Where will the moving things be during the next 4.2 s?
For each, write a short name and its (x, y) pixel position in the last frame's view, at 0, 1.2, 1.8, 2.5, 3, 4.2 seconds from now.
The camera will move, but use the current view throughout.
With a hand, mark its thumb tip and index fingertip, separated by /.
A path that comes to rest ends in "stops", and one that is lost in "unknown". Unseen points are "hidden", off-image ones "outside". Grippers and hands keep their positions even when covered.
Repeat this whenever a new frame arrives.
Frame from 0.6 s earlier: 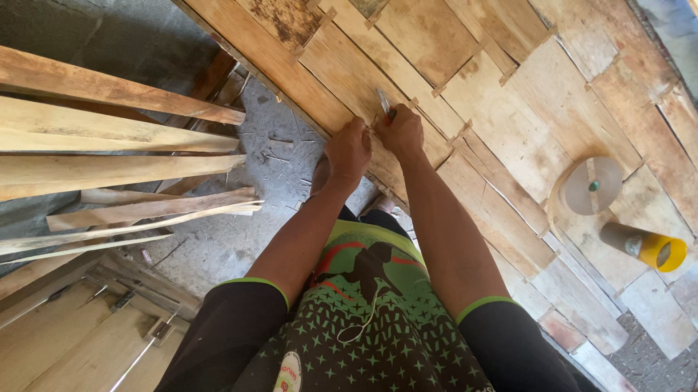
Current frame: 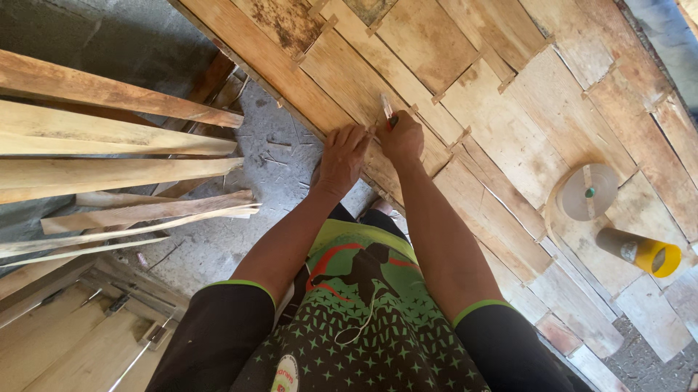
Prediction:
red and black utility knife: (390, 115) (410, 147) (411, 250) (318, 358) (289, 337) (285, 335)
left hand: (362, 153)/(369, 134) (359, 168)/(366, 142) (330, 245)/(348, 235) (328, 207)/(355, 165) (328, 209)/(355, 172) (333, 204)/(356, 158)
right hand: (375, 128)/(392, 126) (394, 143)/(405, 147) (398, 234)/(403, 243) (312, 349)/(323, 352) (285, 330)/(293, 333) (284, 328)/(288, 329)

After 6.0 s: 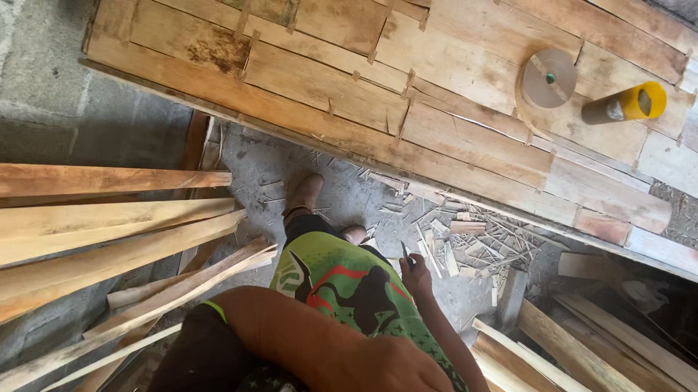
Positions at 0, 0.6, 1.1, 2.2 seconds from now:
red and black utility knife: (409, 260) (405, 213) (351, 117) (346, 128)
left hand: outside (336, 175)/(331, 138) (329, 181)/(333, 143) (315, 174)/(307, 133)
right hand: (400, 256)/(411, 251) (393, 213)/(401, 214) (339, 122)/(354, 120) (331, 137)/(348, 134)

